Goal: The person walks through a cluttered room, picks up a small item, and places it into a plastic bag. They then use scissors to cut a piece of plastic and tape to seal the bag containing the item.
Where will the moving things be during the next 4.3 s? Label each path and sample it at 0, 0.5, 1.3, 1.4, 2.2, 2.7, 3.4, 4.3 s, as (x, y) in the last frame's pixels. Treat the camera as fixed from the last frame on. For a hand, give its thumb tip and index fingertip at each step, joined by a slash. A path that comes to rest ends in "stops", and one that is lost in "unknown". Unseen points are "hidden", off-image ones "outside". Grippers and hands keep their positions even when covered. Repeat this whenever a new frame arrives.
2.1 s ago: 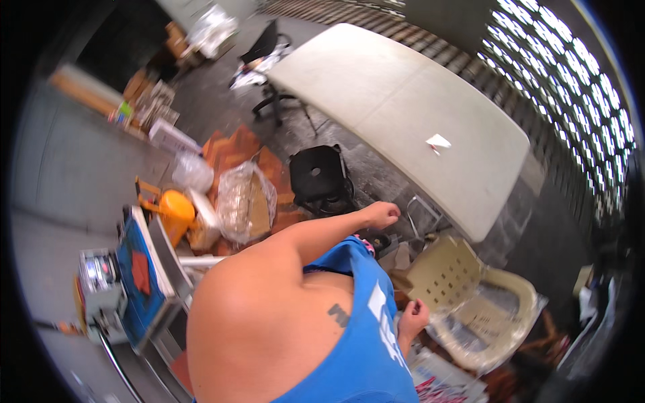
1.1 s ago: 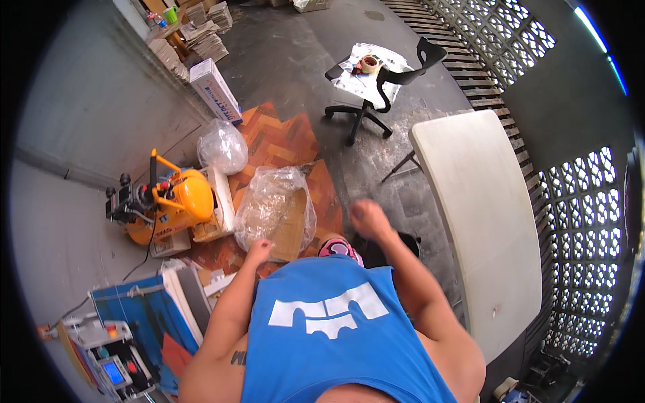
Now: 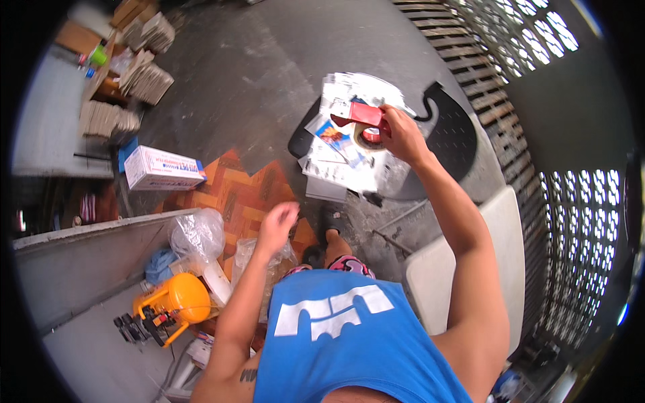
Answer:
red tape dispenser: (365, 123) (425, 320) (483, 350) (485, 348) (484, 312) (483, 319) stops
small clear plastic bag with pink pill: (475, 367) (475, 367) (475, 367) (475, 367) (475, 367) (478, 366) (475, 352) (482, 356)
strip of clear tape: hidden hidden (495, 316) (497, 314) (518, 336) (483, 336) (477, 344) (471, 352)
left hand: (291, 216)/(294, 212) (417, 290)/(416, 297) (499, 307)/(492, 307) (502, 305)/(496, 306) (521, 335)/(519, 332) (489, 335)/(485, 332) (480, 344)/(476, 342) (467, 355)/(468, 353)
right hand: (380, 130)/(379, 117) (429, 338)/(441, 331) (473, 361)/(488, 352) (474, 360)/(490, 351) (473, 317)/(481, 309) (470, 359)/(471, 361) (458, 348)/(465, 346) (478, 352)/(473, 344)

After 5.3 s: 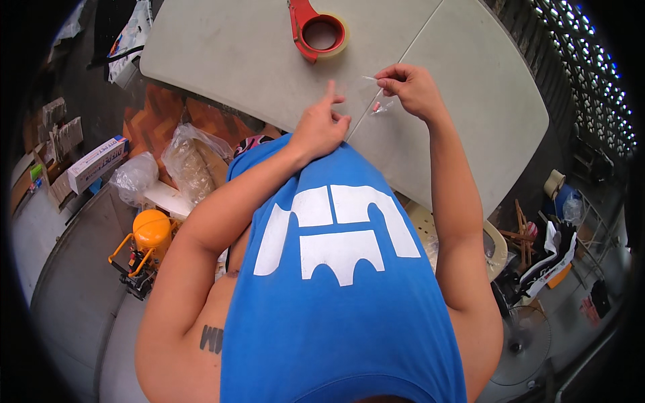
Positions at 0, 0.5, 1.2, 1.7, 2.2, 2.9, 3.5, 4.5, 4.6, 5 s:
small clear plastic bag with pink pill: (380, 107) (380, 107) (380, 107) (380, 99) (376, 99) (377, 96) (378, 94) (374, 96) stops
strip of clear tape: (369, 81) (373, 89) (373, 89) (377, 92) hidden hidden hidden hidden hidden hidden
left hand: (346, 117)/(337, 86) (334, 110)/(352, 97) (348, 107)/(360, 96) (356, 105)/(366, 93) (349, 105)/(365, 91) (363, 96)/(361, 106) (376, 82)/(377, 84) (348, 104)/(355, 100) (348, 104)/(351, 102) (349, 108)/(351, 104)
right hand: (382, 81)/(379, 79) (385, 81)/(384, 78) (383, 82)/(382, 77) (392, 77)/(397, 68) (380, 94)/(383, 83) (386, 96)/(391, 102) (399, 101)/(407, 96) (380, 114)/(379, 103) (382, 115)/(383, 101) (376, 123)/(377, 116)

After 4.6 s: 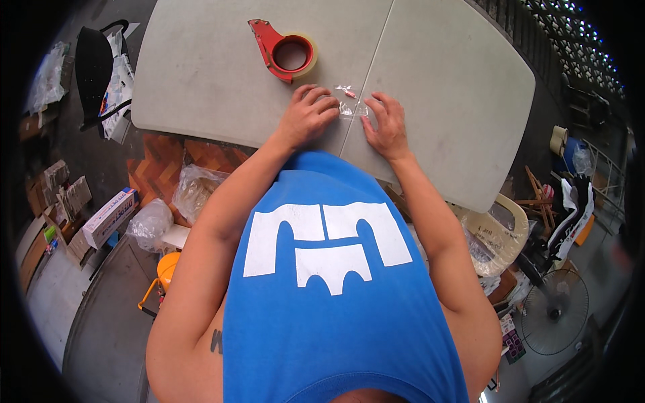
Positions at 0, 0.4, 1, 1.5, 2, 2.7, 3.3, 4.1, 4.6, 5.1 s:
red tape dispenser: (285, 52) (285, 52) (285, 52) (285, 52) (285, 52) (285, 52) (285, 50) (220, 74) (195, 109) (185, 112)
small clear plastic bag with pink pill: (350, 100) (349, 102) (348, 102) (348, 102) (352, 103) (344, 96) (331, 100) hidden hidden hidden
left hand: (332, 114)/(334, 111) (335, 118)/(335, 113) (338, 112)/(335, 110) (338, 112)/(333, 109) (336, 112)/(330, 87) (337, 103)/(329, 98) (272, 65)/(282, 56) (166, 113)/(171, 68) (174, 91)/(182, 93) (157, 81)/(160, 86)
right hand: (367, 116)/(364, 103) (364, 125)/(363, 119) (360, 113)/(365, 113) (357, 111)/(363, 109) (342, 136)/(345, 113) (356, 110)/(365, 102) (341, 105)/(351, 100) (248, 83)/(241, 78) (215, 128)/(191, 98) (223, 130)/(190, 102)

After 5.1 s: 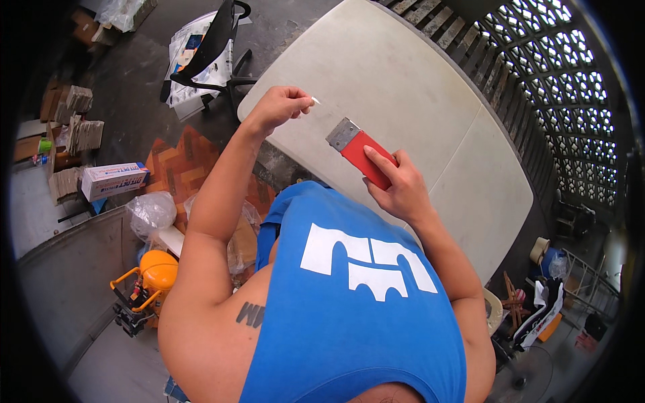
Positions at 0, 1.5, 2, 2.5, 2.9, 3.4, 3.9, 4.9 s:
red tape dispenser: (364, 154) (444, 141) stops
small clear plastic bag with pink pill: hidden (414, 191) (410, 188) (390, 177) (388, 179) (388, 179) (388, 179) (390, 167)
strip of clear tape: (322, 107) (398, 211) (437, 220) (406, 194) (398, 186) (392, 170) (393, 168) (393, 147)
left hand: (312, 102)/(309, 106) (401, 197)/(399, 192) (407, 181)/(409, 175) (384, 168)/(387, 164) (382, 162)/(383, 152) (385, 164)/(385, 153) (384, 161)/(383, 150) (398, 136)/(393, 120)
right hand: (371, 181)/(368, 149) (400, 221)/(400, 221) (441, 227)/(439, 225) (416, 199)/(408, 199) (410, 190)/(401, 191) (400, 180)/(396, 180) (401, 178)/(401, 180) (381, 184)/(382, 173)

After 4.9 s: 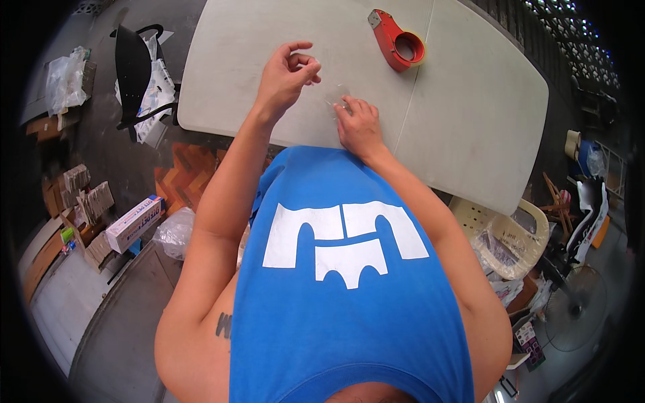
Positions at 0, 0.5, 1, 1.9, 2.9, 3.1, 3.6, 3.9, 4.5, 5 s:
strip of clear tape: (322, 77) (335, 116) (337, 100) (337, 87) (338, 91) (339, 91) (339, 89) hidden hidden hidden
left hand: (319, 63)/(310, 48) (330, 121)/(332, 102) (334, 103)/(330, 89) (325, 91)/(313, 82) (328, 94)/(321, 84) (331, 97)/(323, 85) (330, 98)/(314, 87) (328, 91)/(318, 80) (327, 102)/(331, 99) (328, 113)/(328, 110)
right hand: (343, 120)/(338, 108) (351, 116)/(332, 109) (353, 93)/(346, 87) (350, 83)/(353, 75) (350, 85)/(354, 79) (349, 86)/(353, 80) (353, 95)/(364, 94) (354, 91)/(358, 87) (355, 105)/(353, 100) (355, 113)/(356, 110)

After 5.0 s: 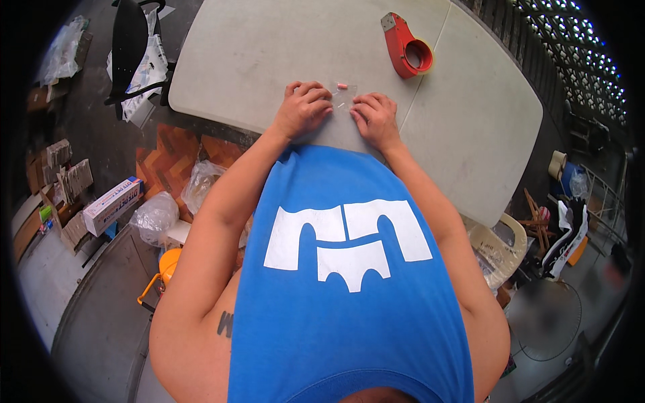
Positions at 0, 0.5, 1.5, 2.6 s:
left hand: (328, 110)/(328, 106) (332, 102)/(329, 102) (334, 99)/(334, 81) (315, 226)/(321, 220)
right hand: (355, 113)/(356, 110) (353, 107)/(357, 108) (329, 127)/(343, 95) (308, 274)/(313, 270)

